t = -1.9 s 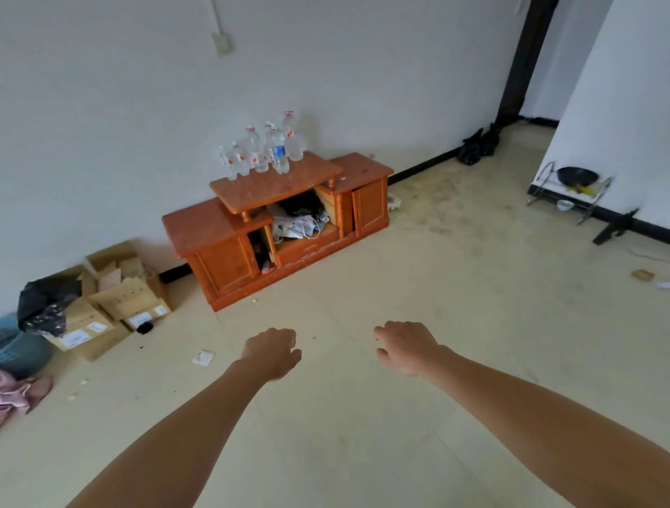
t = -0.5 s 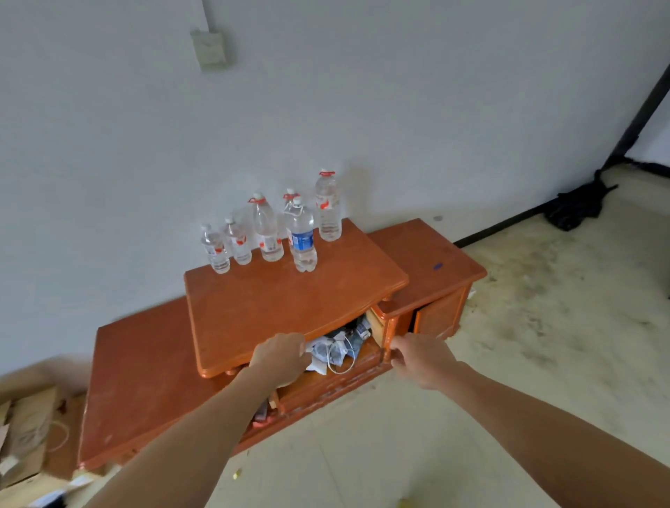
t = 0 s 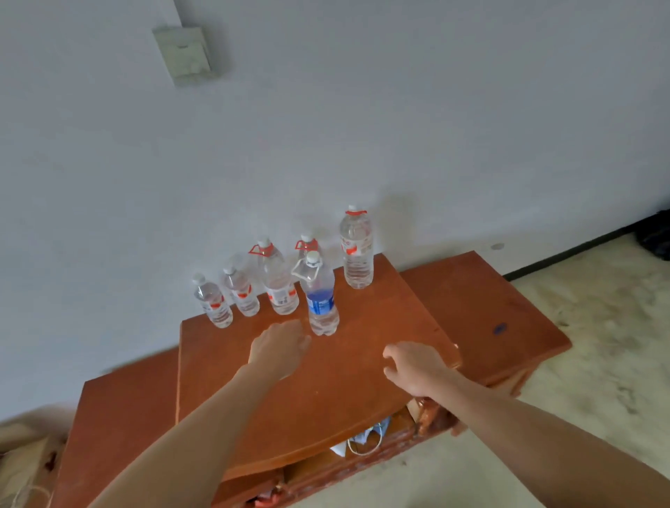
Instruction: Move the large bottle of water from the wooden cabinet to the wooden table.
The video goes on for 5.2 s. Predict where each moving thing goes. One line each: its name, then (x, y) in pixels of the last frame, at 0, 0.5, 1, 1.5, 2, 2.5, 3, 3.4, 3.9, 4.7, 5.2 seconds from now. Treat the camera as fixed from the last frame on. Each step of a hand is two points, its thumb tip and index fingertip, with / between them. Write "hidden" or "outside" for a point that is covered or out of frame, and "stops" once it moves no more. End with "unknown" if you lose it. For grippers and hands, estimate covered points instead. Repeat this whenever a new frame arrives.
large water bottle with blue label: (319, 296) (322, 298) (295, 315) (281, 365) (282, 399) outside hidden hidden hidden hidden hidden
left hand: (308, 332)/(302, 337) (322, 254)/(316, 243) (268, 285)/(263, 288) (237, 354)/(246, 362) (224, 403)/(241, 414) outside unknown
right hand: (381, 365)/(382, 351) (361, 326)/(364, 319) (329, 302)/(334, 303) (294, 309)/(304, 309) (276, 339)/(295, 340) outside unknown

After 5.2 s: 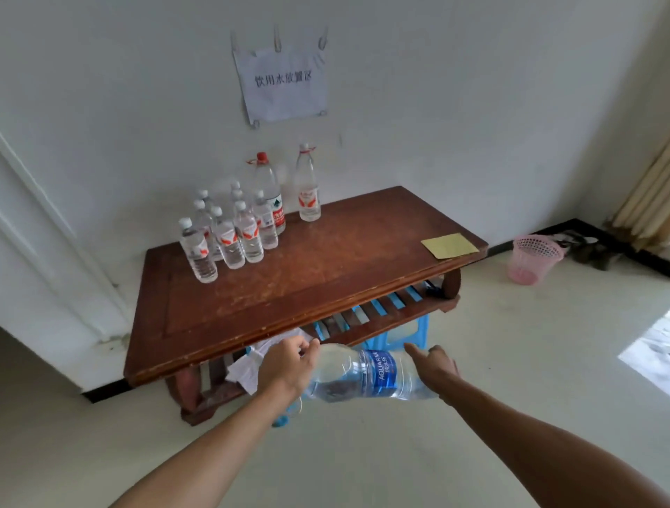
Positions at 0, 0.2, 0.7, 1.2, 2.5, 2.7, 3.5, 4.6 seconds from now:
large water bottle with blue label: (367, 374) (356, 304) (324, 221) (286, 199) (302, 175) (305, 177) hidden hidden
left hand: (316, 337)/(307, 360) (311, 268)/(302, 288) (295, 195)/(292, 206) (265, 166)/(266, 170) (293, 155)/(286, 155) (272, 183)/(266, 185) outside unknown
right hand: (405, 340)/(423, 358) (391, 279)/(406, 294) (345, 203)/(356, 215) (303, 198)/(307, 210) (316, 214)/(315, 219) (311, 227)/(309, 230) outside unknown

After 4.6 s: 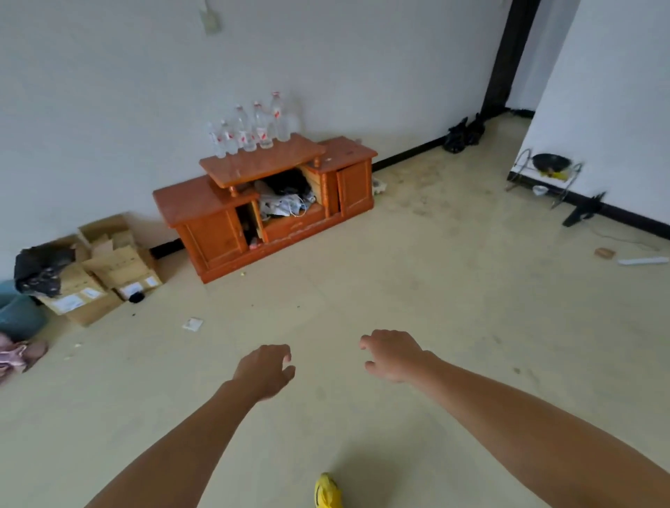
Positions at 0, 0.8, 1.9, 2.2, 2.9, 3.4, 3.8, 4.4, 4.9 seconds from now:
large water bottle with red and white label and red handle: (245, 130) (245, 130) (245, 130) (245, 130) (245, 130) (244, 138) (248, 158) (251, 168) (243, 182)
left hand: (294, 363)/(290, 357) (289, 185)/(286, 186) (260, 125)/(260, 128) (249, 113)/(247, 115) (241, 105)/(238, 107) (231, 113)/(229, 117) (232, 124)/(232, 127) (232, 138)/(238, 141) (238, 148)/(247, 149)
right hand: (367, 359)/(362, 341) (329, 183)/(329, 180) (285, 125)/(284, 126) (272, 117)/(271, 117) (270, 131)/(271, 133) (259, 132)/(261, 135) (249, 138)/(255, 146) (245, 144)/(250, 150) (230, 152)/(232, 162)

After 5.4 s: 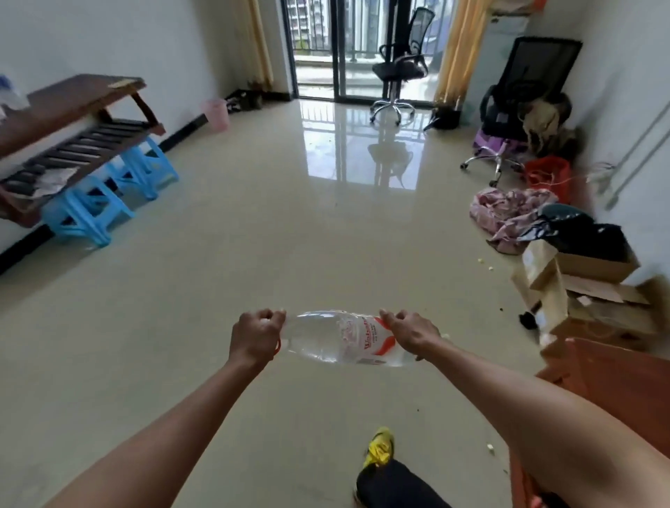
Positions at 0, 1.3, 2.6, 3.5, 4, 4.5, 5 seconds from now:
large water bottle with red and white label and red handle: (345, 338) (91, 170) (22, 91) outside outside outside hidden
left hand: (283, 309)/(277, 335) (26, 149)/(20, 159) outside outside outside outside outside
right hand: (379, 307)/(390, 326) (104, 147)/(124, 157) (35, 76)/(46, 83) outside/(5, 107) (10, 100)/(12, 102) (6, 104)/(12, 109) outside

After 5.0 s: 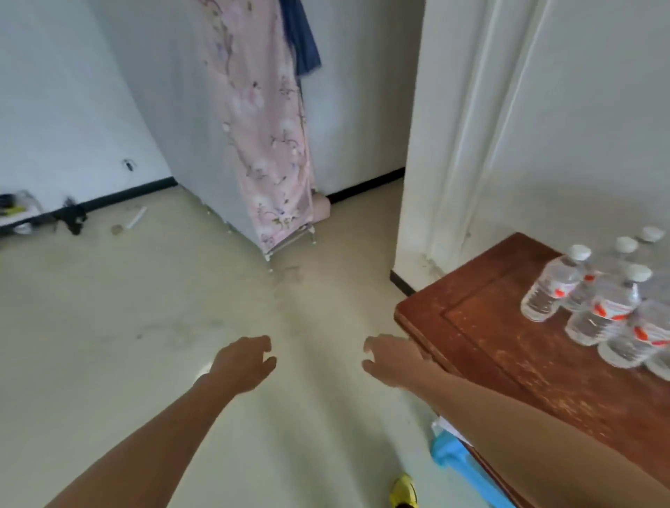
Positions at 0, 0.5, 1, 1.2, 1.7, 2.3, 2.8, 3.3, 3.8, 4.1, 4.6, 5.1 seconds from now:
left hand: (277, 353)/(271, 343) (21, 400)/(16, 399) outside outside outside outside outside outside outside outside outside outside
right hand: (364, 357)/(365, 346) (137, 338)/(136, 329) outside outside outside outside outside outside outside outside outside outside

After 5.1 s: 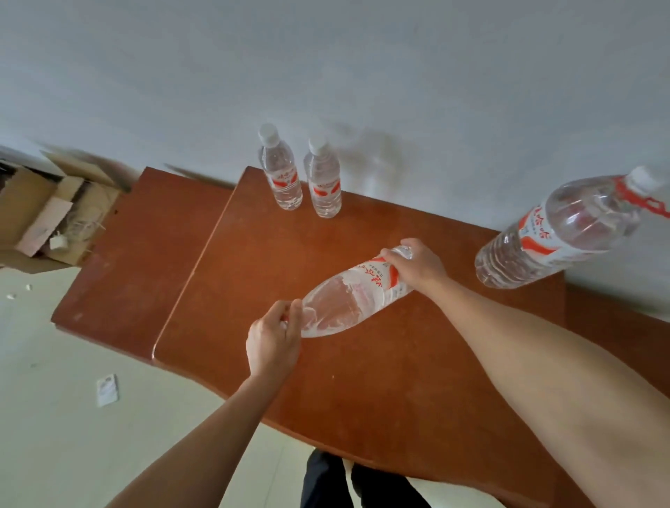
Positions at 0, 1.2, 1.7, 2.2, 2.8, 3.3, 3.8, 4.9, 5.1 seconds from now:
large water bottle with red and white label and red handle: (354, 294) outside outside hidden hidden hidden hidden hidden hidden
right hand: (383, 247)/(400, 242) outside outside unknown

